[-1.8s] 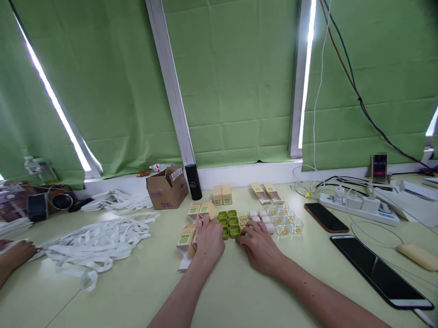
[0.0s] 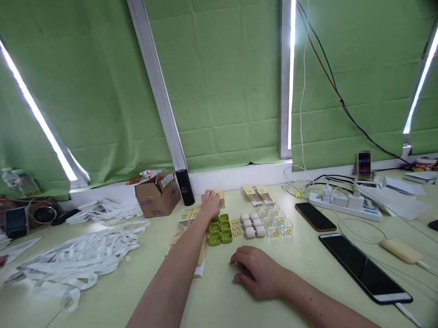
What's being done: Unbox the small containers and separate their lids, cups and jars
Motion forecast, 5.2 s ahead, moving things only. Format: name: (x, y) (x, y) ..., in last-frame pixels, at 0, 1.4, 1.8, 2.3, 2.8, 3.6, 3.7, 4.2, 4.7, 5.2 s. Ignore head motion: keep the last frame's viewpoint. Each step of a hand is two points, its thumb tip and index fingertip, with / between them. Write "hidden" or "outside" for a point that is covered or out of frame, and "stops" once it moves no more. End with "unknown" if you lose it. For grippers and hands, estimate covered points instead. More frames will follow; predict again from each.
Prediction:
small tan carton with green label: (220, 200) (239, 246) (238, 250) (239, 252) (240, 250) (231, 240) (231, 240) (235, 242) (237, 242) (240, 242)
left hand: (218, 207)/(219, 199) (235, 258)/(235, 236) (228, 256)/(231, 233) (233, 263)/(233, 232) (238, 262)/(234, 241) (227, 249)/(237, 242) (228, 249)/(238, 242) (231, 251)/(237, 239) (236, 254)/(234, 237) (237, 254)/(239, 236)
right hand: (239, 280)/(233, 268) (249, 254)/(241, 229) (255, 243)/(245, 227) (255, 243)/(246, 233) (256, 236)/(249, 229) (248, 254)/(242, 232) (247, 254)/(241, 232) (245, 251)/(240, 229) (255, 233)/(250, 220) (265, 231)/(254, 224)

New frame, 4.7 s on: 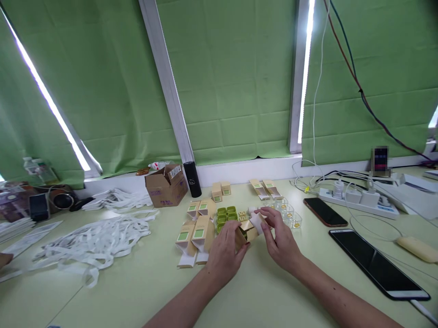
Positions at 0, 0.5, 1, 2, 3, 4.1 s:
small tan carton with green label: (246, 232) (249, 232) (246, 228) (246, 229) (239, 227) (231, 224)
green lid with gold ring: hidden hidden (247, 231) (250, 234) (262, 227) (258, 240)
clear square jar: hidden hidden hidden hidden (269, 229) (261, 245)
left hand: (244, 243)/(243, 227) (245, 243)/(247, 226) (243, 242)/(242, 217) (241, 242)/(249, 222) (235, 235)/(242, 217) (228, 231)/(235, 212)
right hand: (264, 224)/(260, 211) (275, 222)/(264, 215) (264, 229)/(257, 226) (256, 231)/(256, 235) (268, 218)/(268, 223) (256, 231)/(250, 236)

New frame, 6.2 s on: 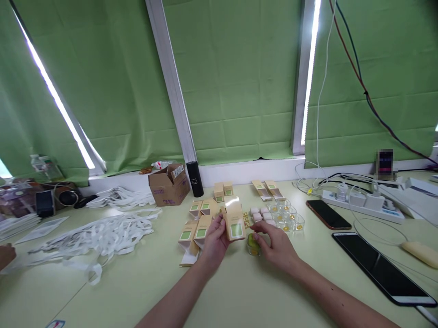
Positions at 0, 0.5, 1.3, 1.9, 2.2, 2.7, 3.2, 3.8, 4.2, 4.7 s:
small tan carton with green label: (234, 221) (247, 227) (260, 208) (256, 211) (256, 211) (258, 213) (258, 215) (262, 220) (262, 222) (251, 210)
left hand: (226, 219)/(227, 213) (237, 222)/(241, 215) (255, 223)/(253, 205) (252, 234)/(249, 209) (253, 232)/(248, 211) (247, 226)/(248, 212) (256, 229)/(246, 211) (243, 220)/(243, 211) (246, 221)/(249, 222) (242, 221)/(241, 220)
right hand: (256, 235)/(253, 233) (253, 232)/(248, 226) (264, 212)/(262, 214) (262, 218)/(256, 215) (262, 217)/(257, 215) (263, 215)/(259, 216) (263, 217)/(258, 224) (267, 215)/(260, 216) (266, 216)/(259, 218) (268, 220)/(261, 216)

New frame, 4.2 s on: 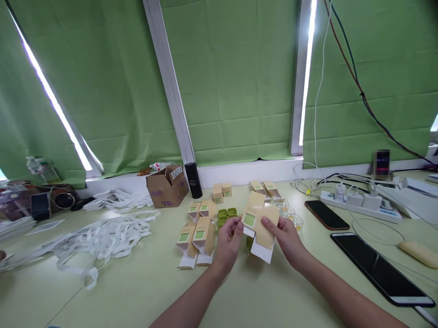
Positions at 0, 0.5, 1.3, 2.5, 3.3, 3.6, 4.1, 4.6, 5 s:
small tan carton with green label: (260, 223) (250, 212) (255, 227) (247, 191) (252, 190) stops
green lid with gold ring: (254, 243) (254, 243) (254, 243) (254, 243) (254, 243) (254, 243) (255, 239) (252, 221) (251, 223)
clear square jar: (254, 252) (254, 252) (254, 252) (254, 252) (254, 252) (254, 252) (255, 249) (256, 227) (256, 225)
left hand: (244, 223)/(247, 224) (240, 222)/(239, 222) (235, 227)/(245, 227) (247, 190)/(242, 189) (254, 189)/(250, 187) (243, 200)/(247, 195) (249, 251)/(256, 234) (249, 222)/(247, 214) (247, 230)/(248, 215)
right hand: (264, 218)/(258, 219) (266, 222)/(259, 217) (262, 227)/(264, 215) (259, 222)/(257, 225) (260, 223)/(257, 224) (267, 216)/(264, 218) (265, 218)/(263, 219) (262, 220)/(256, 226) (262, 225)/(254, 222)

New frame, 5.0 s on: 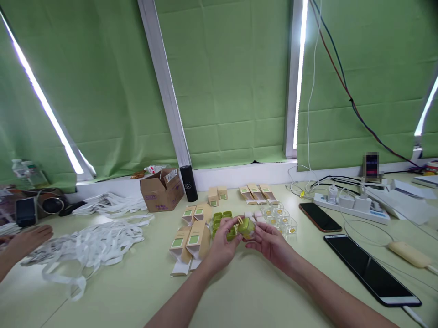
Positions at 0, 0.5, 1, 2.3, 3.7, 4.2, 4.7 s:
green lid with gold ring: (245, 227) (243, 228) (247, 229) (242, 232) (226, 219) (227, 221) (230, 224)
clear square jar: (250, 229) (250, 227) (248, 238) (248, 237) (305, 236) (303, 239) (298, 241)
left hand: (242, 234)/(243, 218) (237, 235)/(240, 219) (244, 232)/(242, 224) (239, 226)/(237, 230) (226, 217)/(223, 222) (227, 218)/(224, 222) (231, 224)/(228, 226)
right hand: (256, 228)/(248, 226) (253, 234)/(252, 220) (252, 237)/(247, 222) (245, 246)/(243, 228) (307, 238)/(302, 242) (309, 240)/(301, 238) (257, 229)/(244, 214)

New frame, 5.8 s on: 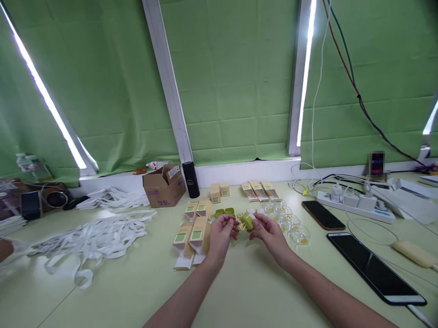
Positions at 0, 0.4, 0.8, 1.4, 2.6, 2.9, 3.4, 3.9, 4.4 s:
green lid with gold ring: (246, 221) (244, 223) (242, 226) (241, 226) (241, 226) (243, 225) (246, 223) (234, 215) (234, 215)
pale pink inner cup: (252, 220) (250, 223) (249, 226) (250, 228) (247, 227) (250, 224) (253, 220) (259, 213) (260, 217)
left hand: (237, 217)/(234, 220) (240, 222)/(239, 218) (245, 226)/(245, 219) (245, 229)/(245, 221) (242, 228)/(246, 222) (248, 233)/(247, 220) (247, 227)/(243, 216) (235, 218)/(230, 208) (235, 218)/(229, 208)
right hand: (254, 220)/(249, 217) (247, 229)/(247, 218) (250, 232)/(245, 221) (251, 233)/(244, 220) (251, 231)/(243, 221) (253, 230)/(247, 220) (256, 220)/(252, 216) (265, 213)/(256, 209) (256, 222)/(259, 204)

